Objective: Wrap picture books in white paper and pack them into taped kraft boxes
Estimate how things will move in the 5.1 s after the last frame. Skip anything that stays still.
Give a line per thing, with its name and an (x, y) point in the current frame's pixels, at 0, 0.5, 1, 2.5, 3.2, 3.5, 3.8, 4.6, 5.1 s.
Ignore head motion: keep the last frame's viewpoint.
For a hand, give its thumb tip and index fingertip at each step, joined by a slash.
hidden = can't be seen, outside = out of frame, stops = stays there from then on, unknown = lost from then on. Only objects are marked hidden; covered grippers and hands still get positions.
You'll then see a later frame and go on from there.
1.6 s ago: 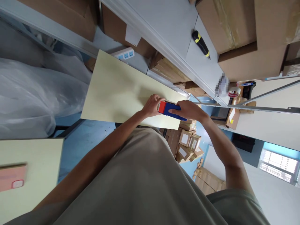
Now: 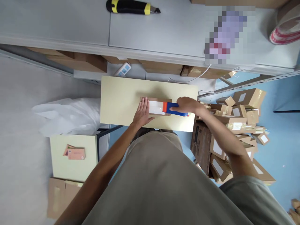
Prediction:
small kraft box with white label: (156, 107) (156, 106) (157, 107) (138, 104) stops
orange and blue tape dispenser: (174, 109) (186, 110) (180, 108) (154, 116) (144, 145) (146, 147) (154, 146) (171, 132) (169, 118)
left hand: (157, 118)/(149, 100) (158, 117)/(149, 100) (158, 118)/(149, 100) (122, 114)/(123, 112) (121, 148)/(124, 141) (117, 154)/(122, 146) (134, 152)/(136, 149) (146, 126)/(145, 125) (146, 115)/(146, 115)
right hand: (170, 110)/(179, 109) (182, 110)/(188, 108) (176, 111)/(181, 110) (151, 120)/(156, 120) (141, 152)/(149, 143) (143, 155)/(149, 145) (152, 155)/(157, 144) (171, 136)/(176, 129) (168, 123)/(174, 115)

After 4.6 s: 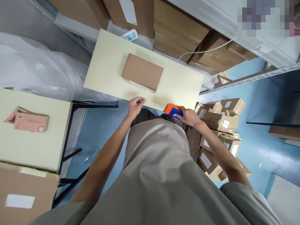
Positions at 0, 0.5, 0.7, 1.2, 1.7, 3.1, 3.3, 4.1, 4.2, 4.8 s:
small kraft box with white label: (142, 72) (142, 72) (142, 72) (142, 72) (152, 73) (159, 81) (153, 80) (151, 80) stops
orange and blue tape dispenser: (173, 111) (172, 99) (173, 99) (172, 103) (165, 106) (160, 100) (154, 101) (167, 99) (164, 100) (177, 110)
left hand: (146, 98)/(145, 100) (147, 89)/(146, 90) (147, 88)/(147, 89) (154, 86)/(152, 88) (154, 86)/(150, 85) (161, 85)/(153, 70) (169, 87)/(158, 71) (164, 95)/(162, 74) (163, 96)/(163, 76) (160, 98)/(166, 92)
right hand: (173, 114)/(179, 109) (170, 103)/(176, 97) (170, 103)/(177, 97) (169, 105)/(175, 101) (165, 108)/(169, 104) (167, 101)/(165, 98) (151, 103)/(149, 102) (172, 101)/(172, 97) (167, 102)/(168, 99) (178, 112)/(179, 108)

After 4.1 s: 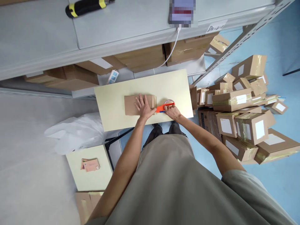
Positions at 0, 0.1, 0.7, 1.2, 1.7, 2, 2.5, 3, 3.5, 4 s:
small kraft box with white label: (140, 105) (139, 104) (138, 106) (136, 106) (135, 107) (135, 107) (135, 114) (135, 114) (140, 108) (139, 106)
orange and blue tape dispenser: (164, 108) (162, 110) (178, 112) (165, 102) (164, 103) (163, 100) (124, 28) (124, 16) (128, 14) (128, 14)
left hand: (156, 110)/(145, 94) (156, 111)/(147, 95) (154, 115)/(156, 106) (155, 115)/(156, 106) (151, 113)/(155, 105) (152, 114)/(155, 106) (129, 64)/(104, 34) (122, 66)/(112, 46) (133, 92)/(132, 96) (126, 97)/(130, 98)
right hand: (166, 111)/(165, 106) (162, 114)/(163, 109) (177, 116)/(177, 111) (163, 107)/(167, 103) (162, 107)/(165, 104) (159, 105)/(161, 103) (125, 48)/(126, 38) (125, 25)/(124, 13) (160, 107)/(159, 112) (161, 107)/(157, 106)

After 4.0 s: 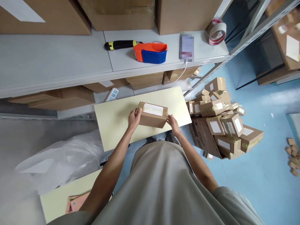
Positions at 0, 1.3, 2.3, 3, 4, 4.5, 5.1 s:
small kraft box with white label: (153, 115) (166, 131) (262, 125) hidden hidden hidden hidden
left hand: (140, 109)/(141, 111) (157, 133)/(155, 131) (242, 120)/(244, 115) (214, 133)/(212, 131) (99, 221)/(101, 211) (90, 212)/(92, 210) (89, 204)/(94, 202)
right hand: (171, 114)/(165, 115) (180, 134)/(176, 132) unknown

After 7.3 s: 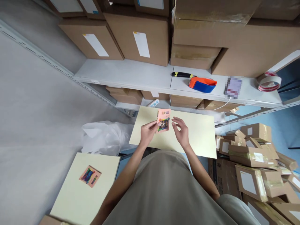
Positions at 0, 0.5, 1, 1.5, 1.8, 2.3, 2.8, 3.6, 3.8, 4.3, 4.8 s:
pink picture book: (164, 120) (166, 120) (162, 122) (163, 120) (164, 123) (160, 124) (159, 120) (156, 120) (153, 123) (146, 121) (146, 115)
left hand: (162, 123)/(161, 121) (163, 124)/(161, 119) (155, 125)/(156, 125) (165, 129)/(166, 125) (156, 123)/(154, 119) (151, 125)/(150, 125) (148, 124)/(142, 129) (147, 115)/(144, 127) (141, 119)/(145, 122) (138, 123)/(139, 119) (131, 122)/(132, 118)
right hand: (171, 123)/(169, 120) (169, 121)/(167, 123) (166, 121)/(165, 119) (162, 124)/(161, 124) (168, 124)/(165, 122) (165, 125)/(161, 123) (166, 123)/(167, 118) (165, 114)/(165, 124) (160, 119)/(158, 123) (147, 121)/(147, 120) (141, 121)/(142, 120)

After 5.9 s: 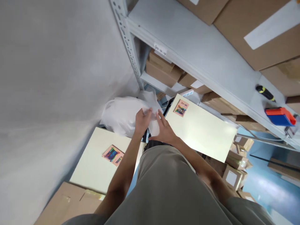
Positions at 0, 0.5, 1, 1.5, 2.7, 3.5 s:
white wrapping paper sheet: (151, 116) (177, 124) (192, 130) (201, 134) stops
left hand: (152, 108)/(151, 113) (185, 122)/(183, 120) (187, 130)/(186, 122) (193, 136)/(191, 128) (181, 118)/(181, 113) (182, 107)/(179, 108)
right hand: (148, 136)/(155, 111) (201, 131)/(198, 132) (212, 137)/(212, 140) (223, 141)/(221, 140) (188, 130)/(191, 122) (185, 118)/(183, 114)

